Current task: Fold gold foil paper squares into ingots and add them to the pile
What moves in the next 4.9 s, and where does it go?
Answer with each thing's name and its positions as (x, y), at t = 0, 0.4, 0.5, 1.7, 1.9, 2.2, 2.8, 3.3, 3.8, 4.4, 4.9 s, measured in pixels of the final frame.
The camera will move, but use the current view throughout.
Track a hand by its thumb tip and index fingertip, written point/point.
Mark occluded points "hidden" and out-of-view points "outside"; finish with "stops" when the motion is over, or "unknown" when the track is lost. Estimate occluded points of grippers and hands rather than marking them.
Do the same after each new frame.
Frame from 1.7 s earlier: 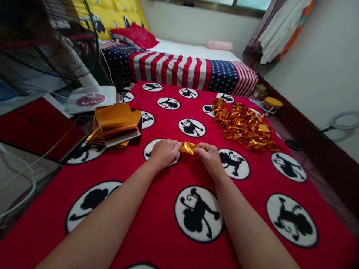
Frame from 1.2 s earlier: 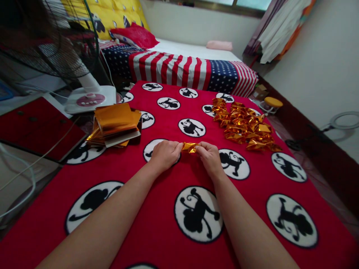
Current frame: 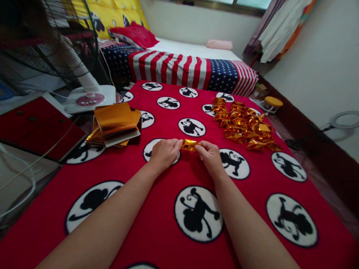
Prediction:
folded gold foil ingot: (190, 145) (190, 142) (195, 140) (191, 144) stops
right hand: (195, 146)/(198, 153) (198, 144)/(200, 140) (200, 145)/(201, 139) (201, 146)/(200, 143) (200, 146)/(197, 145) (198, 146)/(195, 146) (197, 148)/(194, 150) (199, 147)/(196, 147) (199, 144)/(197, 144) (198, 146)/(196, 148) (197, 146)/(195, 149)

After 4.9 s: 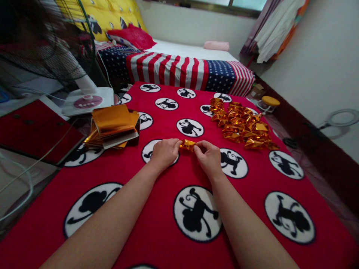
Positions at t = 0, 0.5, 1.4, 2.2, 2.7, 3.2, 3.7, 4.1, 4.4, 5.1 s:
folded gold foil ingot: (187, 146) (188, 146) (188, 144) (192, 141) (189, 141) (189, 135) (185, 138) (192, 123) (208, 123) (213, 124)
left hand: (181, 142)/(178, 148) (181, 142)/(177, 148) (180, 142)/(176, 148) (172, 141)/(177, 135) (178, 140)/(179, 142) (179, 139)/(180, 136) (175, 137)/(176, 140) (182, 122)/(182, 125) (199, 121)/(199, 124) (203, 128)/(203, 125)
right hand: (196, 147)/(193, 149) (196, 146)/(194, 149) (196, 144)/(194, 150) (205, 145)/(207, 139) (201, 142)/(199, 144) (199, 144)/(198, 141) (208, 140)/(211, 136) (184, 154)/(185, 157) (185, 154)/(185, 157) (188, 154)/(187, 157)

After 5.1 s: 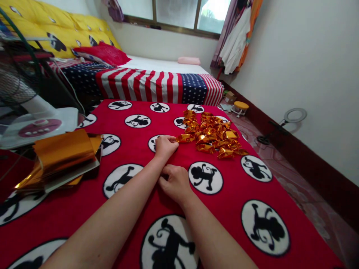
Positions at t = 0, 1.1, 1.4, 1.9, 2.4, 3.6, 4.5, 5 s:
folded gold foil ingot: (186, 138) (177, 132) (178, 126) (186, 123) stops
left hand: (177, 143)/(177, 140) (168, 136)/(168, 137) (168, 129)/(168, 129) (177, 126)/(177, 125) (160, 145)/(163, 141) (74, 172)/(84, 161) (76, 179)/(80, 170) (69, 174)/(71, 167)
right hand: (160, 176)/(159, 179) (157, 178)/(158, 181) (157, 177)/(158, 180) (159, 178)/(157, 179) (158, 175)/(158, 178) (161, 164)/(167, 177) stops

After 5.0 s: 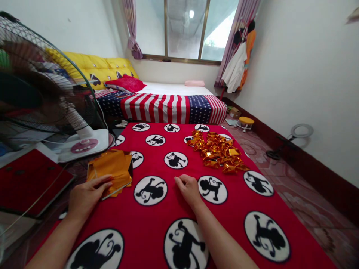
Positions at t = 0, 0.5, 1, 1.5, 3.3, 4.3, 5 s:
gold foil square with white back: (110, 170) (133, 166) (158, 162) (171, 169) (176, 162) stops
right hand: (176, 177)/(181, 188) (176, 177)/(181, 188) (182, 173)/(181, 179) (186, 171)/(183, 172) (238, 155)/(237, 152) (230, 150)/(234, 150) (236, 150)/(236, 149)

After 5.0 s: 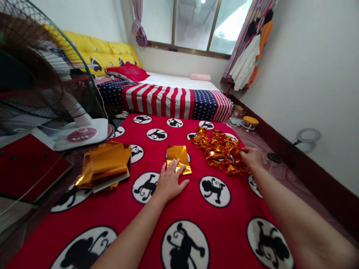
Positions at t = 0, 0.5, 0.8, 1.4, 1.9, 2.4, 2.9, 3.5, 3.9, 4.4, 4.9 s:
gold foil square with white back: (178, 159) (178, 159) (178, 159) (178, 159) (178, 159) (178, 159) (163, 164) (177, 191) (169, 188) (172, 183) (173, 173)
right hand: (241, 152)/(241, 150) (239, 153)/(238, 153) (239, 154)/(235, 153) (241, 153)/(230, 148) (234, 150)/(232, 149) (202, 159)/(200, 154) (200, 174)/(198, 166) (186, 187)/(182, 182) (184, 186)/(181, 176) (183, 183)/(181, 180) (185, 179)/(182, 181)

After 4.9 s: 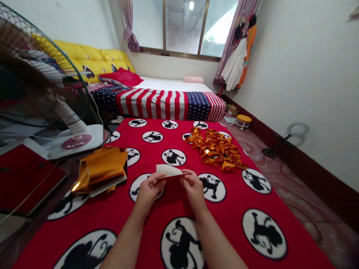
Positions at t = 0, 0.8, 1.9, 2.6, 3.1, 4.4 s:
gold foil square with white back: (169, 173) (170, 177) (170, 177) (170, 177) (168, 181) (170, 181)
left hand: (167, 181)/(165, 173) (166, 181)/(164, 177) (162, 180)/(164, 178) (162, 179)/(161, 177) (159, 179)/(158, 177) (162, 179)/(161, 178)
right hand: (181, 177)/(178, 179) (179, 179)/(177, 179) (181, 178)/(179, 177) (180, 179)/(179, 179) (179, 179)/(178, 183) (179, 179)/(182, 173)

